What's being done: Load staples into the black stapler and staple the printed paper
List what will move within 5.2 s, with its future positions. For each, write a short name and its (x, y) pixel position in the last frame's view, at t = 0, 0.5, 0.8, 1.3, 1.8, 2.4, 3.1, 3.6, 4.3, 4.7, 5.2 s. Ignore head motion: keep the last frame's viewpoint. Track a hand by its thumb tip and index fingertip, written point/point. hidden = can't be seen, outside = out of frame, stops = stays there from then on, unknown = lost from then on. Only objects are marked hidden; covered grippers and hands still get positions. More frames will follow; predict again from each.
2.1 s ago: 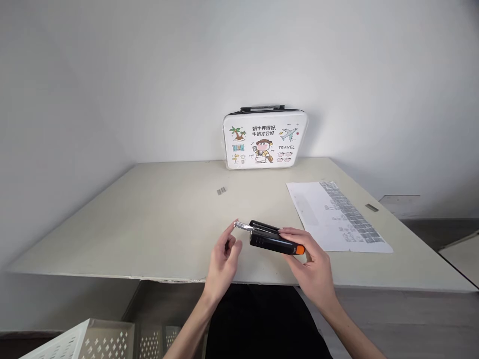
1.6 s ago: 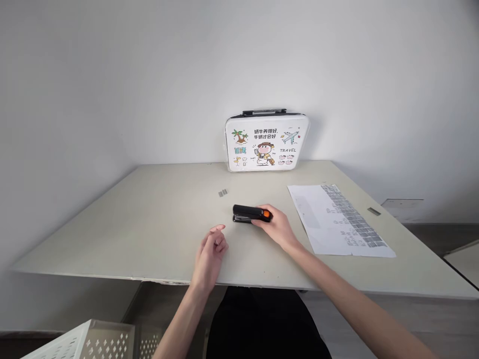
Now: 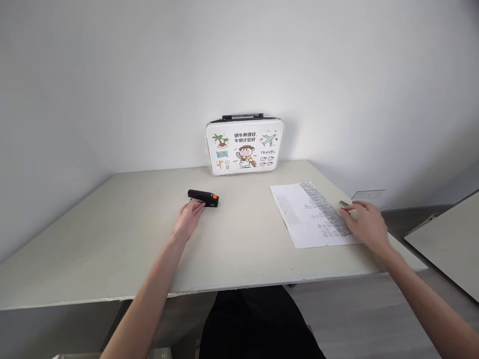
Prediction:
black stapler with orange button: (203, 198) (205, 197) (198, 194) (190, 194) stops
printed paper: (311, 213) (311, 213) (306, 213) (306, 215) (303, 216) (245, 247) (182, 249) (175, 249) stops
long strip of staples: (276, 230) (324, 218) (349, 212) stops
left hand: (197, 201)/(198, 200) (221, 203)/(220, 193) (215, 198)/(214, 192) (208, 213)/(208, 208) (193, 219)/(195, 219) (202, 221)/(200, 218) (172, 223)/(162, 213) (157, 214)/(159, 211) (158, 214)/(160, 213) (159, 214)/(161, 212) (185, 196)/(181, 186)
right hand: (341, 211)/(344, 212) (327, 218)/(326, 207) (321, 221)/(319, 211) (319, 222)/(316, 211) (324, 219)/(324, 208) (258, 250)/(263, 228) (304, 223)/(301, 214) (304, 226)/(301, 216) stops

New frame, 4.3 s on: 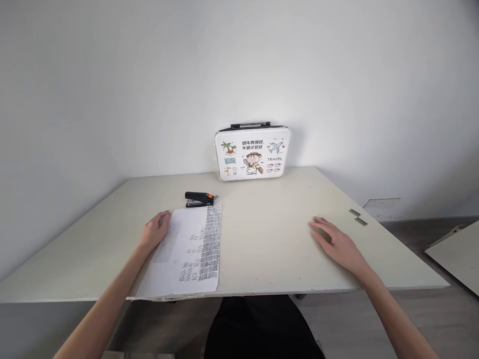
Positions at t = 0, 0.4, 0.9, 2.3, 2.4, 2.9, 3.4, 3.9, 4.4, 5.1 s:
black stapler with orange button: (199, 199) (199, 199) (200, 198) (287, 244) stops
short strip of staples: (216, 196) (216, 196) (216, 196) (216, 196) (216, 196) (216, 196) (216, 196) hidden hidden (236, 206)
left hand: (170, 217)/(172, 215) (171, 217)/(173, 215) (195, 200)/(191, 190) (286, 249)/(283, 240) (286, 251)/(283, 239) (267, 255)/(268, 242) (263, 249)/(264, 248) (228, 209)/(227, 205) (229, 200)/(231, 199) (237, 202)/(240, 205)
right hand: (314, 234)/(309, 226) (316, 233)/(310, 226) (316, 233)/(309, 226) (300, 231)/(290, 233) (301, 231)/(291, 231) (301, 231)/(292, 230) (287, 247)/(287, 238) stops

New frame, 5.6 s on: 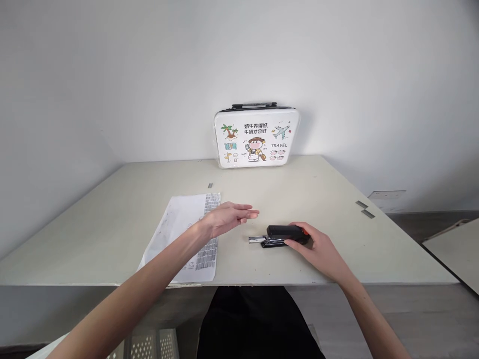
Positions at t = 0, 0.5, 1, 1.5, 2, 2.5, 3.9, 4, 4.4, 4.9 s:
short strip of staples: (249, 214) (249, 229) (244, 223) (255, 236) (257, 233) hidden (259, 238) (259, 238) (258, 234) (257, 233)
left hand: (252, 214)/(255, 211) (258, 221)/(255, 233) (252, 216)/(254, 214) (258, 230)/(264, 216) (259, 228)/(267, 221) (258, 245)/(271, 220) (260, 238)/(259, 243) (259, 237)/(258, 243) (258, 230)/(259, 234) (255, 231)/(261, 233)

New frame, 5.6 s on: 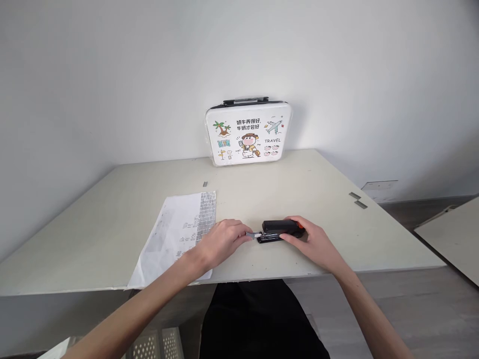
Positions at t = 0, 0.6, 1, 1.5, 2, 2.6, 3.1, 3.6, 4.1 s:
printed paper: (179, 236) (179, 236) (179, 236) (179, 236) (179, 236) (179, 236) (186, 241) (212, 235) (223, 229)
left hand: (252, 235)/(253, 236) (253, 232)/(251, 234) (255, 234)/(252, 236) (249, 241)/(251, 238) (267, 243)/(262, 229) (230, 248)/(229, 233) (204, 287)/(207, 246) (240, 269)/(241, 239) (258, 270)/(255, 236)

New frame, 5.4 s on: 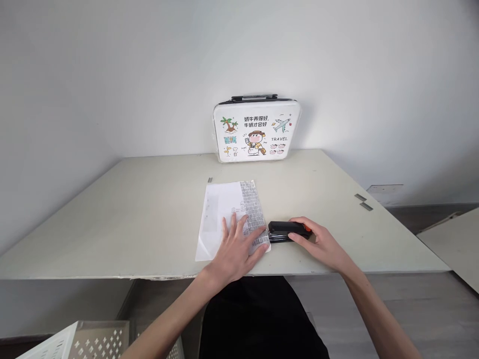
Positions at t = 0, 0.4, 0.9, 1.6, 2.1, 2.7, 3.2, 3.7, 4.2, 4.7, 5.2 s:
printed paper: (232, 218) (234, 216) (241, 215) (243, 214) stops
left hand: (268, 247)/(266, 228) (276, 248)/(267, 226) (265, 248)/(262, 222) (274, 247)/(268, 219) (275, 245)/(266, 215) stops
right hand: (291, 232)/(288, 228) (290, 232)/(288, 228) (294, 226)/(288, 227) (285, 203)/(278, 212) (268, 203)/(265, 205) (266, 204)/(264, 199) (265, 204)/(266, 201) (265, 206)/(264, 202) stops

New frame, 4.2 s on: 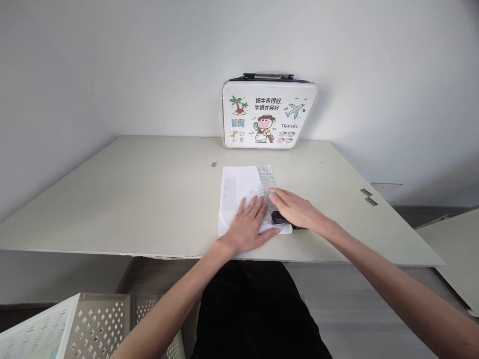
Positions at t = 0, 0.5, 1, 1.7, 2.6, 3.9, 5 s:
black stapler with orange button: (288, 220) (288, 221) (287, 220) (283, 219) (299, 223) (336, 216) (262, 218)
printed paper: (251, 199) (252, 200) (252, 199) hidden (252, 199) (319, 189) (332, 190)
right hand: (272, 194)/(267, 190) (272, 195)/(267, 191) (272, 195)/(267, 191) (268, 200)/(262, 192) (298, 227)/(295, 218) (336, 217)/(339, 214) (265, 222)/(263, 215)

